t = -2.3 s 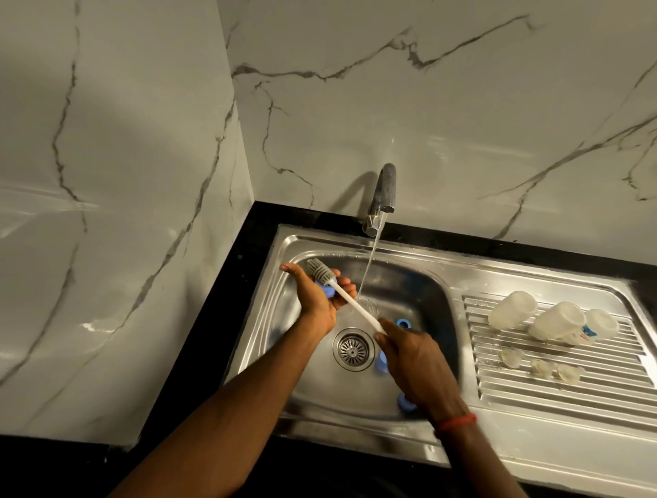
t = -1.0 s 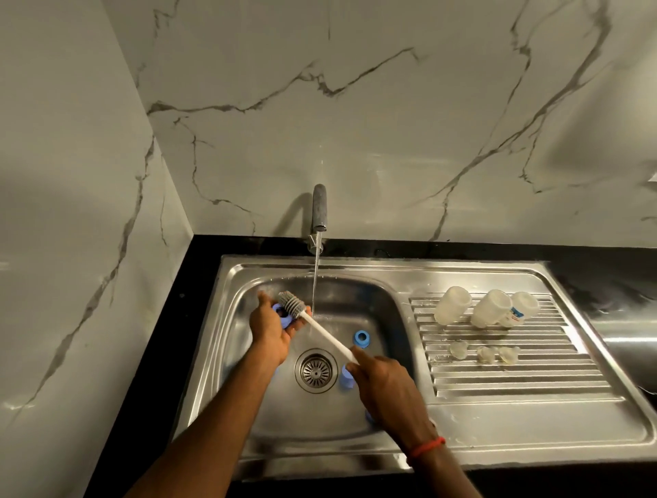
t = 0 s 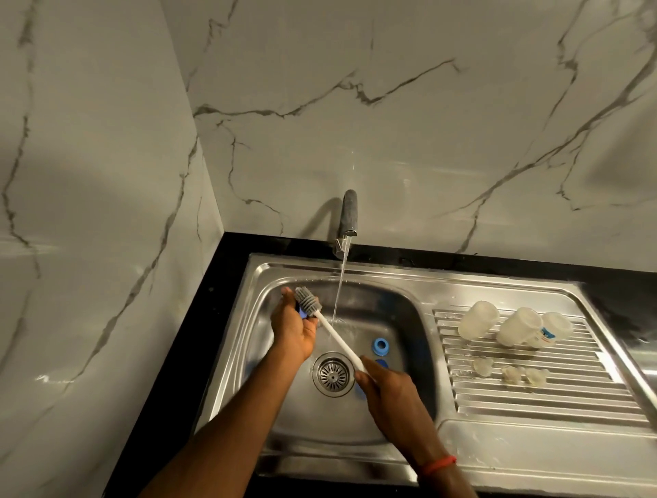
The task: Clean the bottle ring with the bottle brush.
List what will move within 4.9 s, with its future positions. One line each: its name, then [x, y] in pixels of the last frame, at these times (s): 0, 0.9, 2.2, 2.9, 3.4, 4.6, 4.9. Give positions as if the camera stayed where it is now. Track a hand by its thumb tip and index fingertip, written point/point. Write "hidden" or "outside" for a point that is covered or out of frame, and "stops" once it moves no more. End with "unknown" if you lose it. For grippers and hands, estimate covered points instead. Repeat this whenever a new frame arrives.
white bottle brush with grey bristles: [342, 344] [357, 348] [378, 323] [359, 358] [375, 360] [409, 362] [406, 352]
periwinkle blue bottle ring: [302, 309] [296, 311] [313, 302] [310, 304] [328, 307] [336, 295] [337, 291]
left hand: [288, 290]/[304, 290] [288, 296]/[304, 302] [305, 287]/[317, 294] [302, 290]/[312, 296] [321, 293]/[329, 301] [338, 293]/[342, 288] [328, 287]/[342, 287]
right hand: [353, 372]/[353, 356] [379, 366]/[379, 357] [397, 339]/[403, 324] [373, 370]/[381, 380] [392, 375]/[395, 387] [421, 387]/[422, 407] [416, 373]/[416, 391]

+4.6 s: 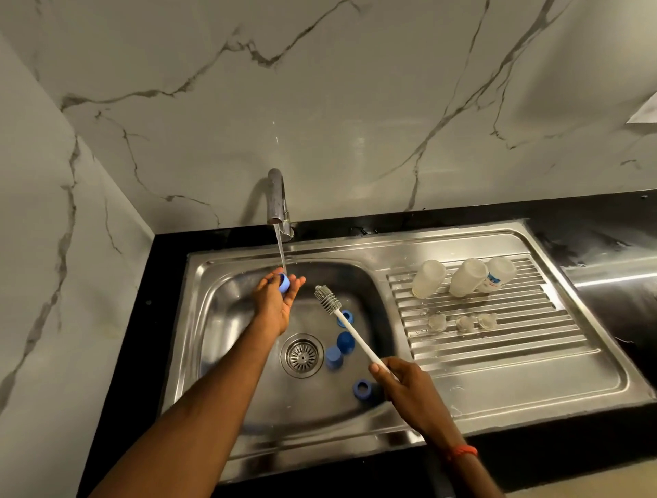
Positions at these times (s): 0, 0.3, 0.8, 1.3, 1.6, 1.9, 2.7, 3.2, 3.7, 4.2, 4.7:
white bottle brush with grey bristles: [359, 340] [357, 330] [351, 328] [351, 329] [352, 331] [351, 333] [352, 337] [352, 339] [351, 340] [354, 340] [364, 341]
periwinkle blue bottle ring: [283, 282] [285, 278] [292, 278] [281, 274] [285, 277] [284, 270] [289, 275] [287, 275] [287, 275] [289, 285] [300, 291]
left hand: [285, 280]/[288, 274] [275, 275]/[289, 272] [277, 274]/[292, 273] [271, 272]/[282, 271] [277, 271]/[287, 271] [269, 255]/[285, 268] [277, 267]/[293, 264] [277, 266]/[290, 259] [278, 267]/[288, 261] [298, 293]/[303, 286] [315, 297]/[306, 288]
right hand: [372, 363]/[377, 381] [367, 350]/[370, 366] [365, 349]/[367, 364] [365, 350]/[368, 365] [365, 352]/[369, 366] [364, 354]/[368, 368] [366, 357]/[369, 371] [365, 359]/[370, 375] [363, 360]/[369, 375] [366, 360]/[372, 374] [374, 362]/[383, 377]

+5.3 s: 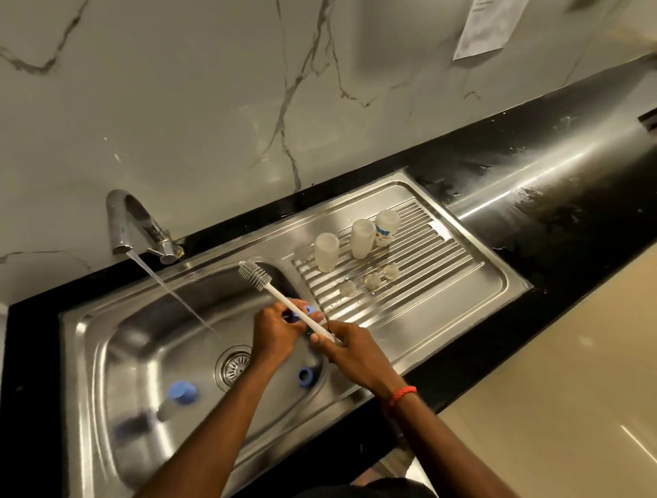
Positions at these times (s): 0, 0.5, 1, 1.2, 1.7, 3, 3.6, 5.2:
white bottle brush with grey bristles: [298, 311] [345, 319] [353, 319] [354, 318] [356, 311] [356, 307] [354, 306] [372, 304]
periwinkle blue bottle ring: [299, 312] [350, 304] [356, 305] stops
left hand: [319, 320]/[309, 312] [361, 316]/[348, 293] [377, 317]/[358, 301] [382, 310]/[348, 287] [348, 278]/[342, 275] [341, 255]/[319, 240] [340, 259]/[299, 233] unknown
right hand: [312, 332]/[316, 343] [356, 341]/[353, 347] [365, 337]/[362, 346] [366, 336]/[362, 348] [370, 331]/[364, 338] [371, 325]/[360, 330] [370, 323]/[359, 329] [384, 328]/[377, 328]

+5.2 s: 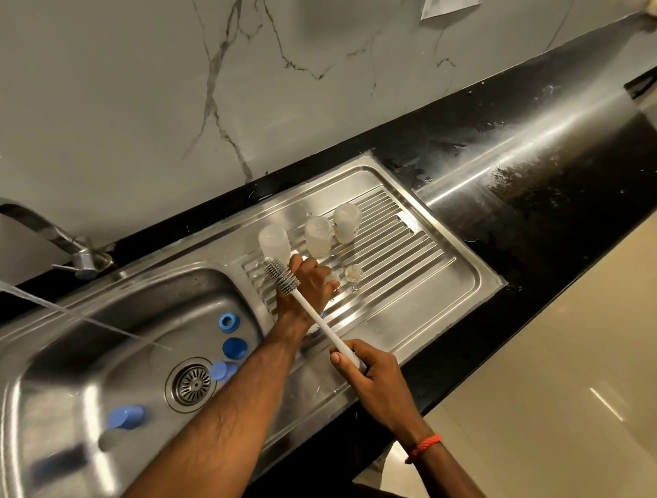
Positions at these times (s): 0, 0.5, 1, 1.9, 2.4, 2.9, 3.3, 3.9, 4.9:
white bottle brush with grey bristles: [321, 323] [310, 322] [248, 338] [136, 359] [158, 334] [183, 333] [159, 332] [125, 381] [91, 399]
sky blue bottle ring: [228, 322] [228, 322] [228, 322] [228, 322] [228, 322] [225, 324] [125, 322] [59, 366] [34, 345]
right hand: [335, 353]/[329, 350] [323, 349]/[317, 350] [272, 354]/[282, 375] [156, 378]/[164, 379] [175, 352]/[180, 347] [195, 355]/[207, 347] [176, 352]/[184, 344] [181, 417]/[156, 387] [111, 398]/[122, 429]

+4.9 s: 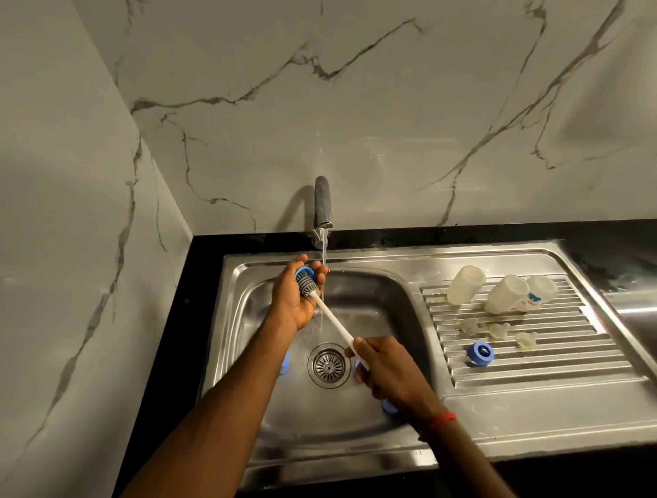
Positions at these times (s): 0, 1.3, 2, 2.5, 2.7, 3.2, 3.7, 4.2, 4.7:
white bottle brush with grey bristles: [341, 329] [361, 298] [359, 303] [361, 305] [367, 303] [357, 316] [362, 325] [381, 313] [358, 330]
sky blue bottle ring: [305, 275] [316, 261] [313, 265] [312, 256] [313, 261] [308, 272] [298, 283] [292, 285] [297, 298]
left hand: [305, 261]/[309, 259] [315, 252]/[324, 254] [313, 255]/[322, 258] [310, 247]/[325, 255] [307, 246]/[324, 259] [299, 251]/[321, 264] [285, 270]/[315, 276] [291, 261]/[296, 269] [261, 281]/[300, 277]
right hand: [356, 335]/[351, 361] [377, 315]/[376, 324] [373, 318]/[375, 330] [379, 331]/[367, 310] [389, 329]/[384, 310] [376, 329]/[376, 349] [384, 347]/[387, 345] [404, 329]/[406, 347] [379, 353]/[381, 357]

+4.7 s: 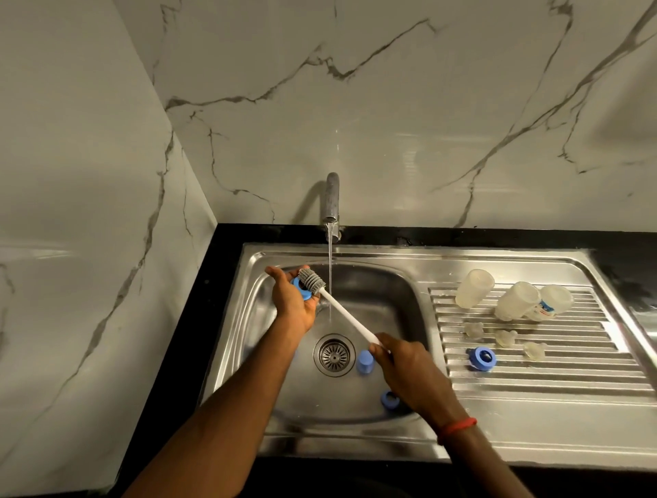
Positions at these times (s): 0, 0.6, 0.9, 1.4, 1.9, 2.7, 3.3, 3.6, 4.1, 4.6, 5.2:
white bottle brush with grey bristles: [353, 321] [356, 321] [358, 323] [350, 320] [363, 320] [386, 313] [380, 321] [382, 307] [375, 317] [372, 325] [378, 312]
sky blue bottle ring: [302, 287] [306, 286] [311, 289] [315, 288] [311, 287] [309, 288] [308, 296] [313, 300] [307, 284] [310, 280] [310, 278]
left hand: [270, 268]/[306, 268] [281, 268]/[311, 269] [292, 269]/[316, 270] [293, 265]/[320, 265] [285, 266]/[315, 267] [303, 276]/[314, 274] [295, 270]/[313, 281] [311, 272]/[318, 280] [298, 264]/[314, 277] [302, 256]/[320, 270] [312, 258]/[324, 267]
right hand: [370, 345]/[374, 349] [372, 346]/[375, 348] [375, 351]/[379, 351] [364, 346]/[369, 348] [381, 344]/[385, 347] [397, 341]/[398, 353] [403, 347]/[402, 322] [412, 335]/[407, 308] [395, 331]/[393, 316] [392, 341]/[390, 328] [389, 326]/[393, 312]

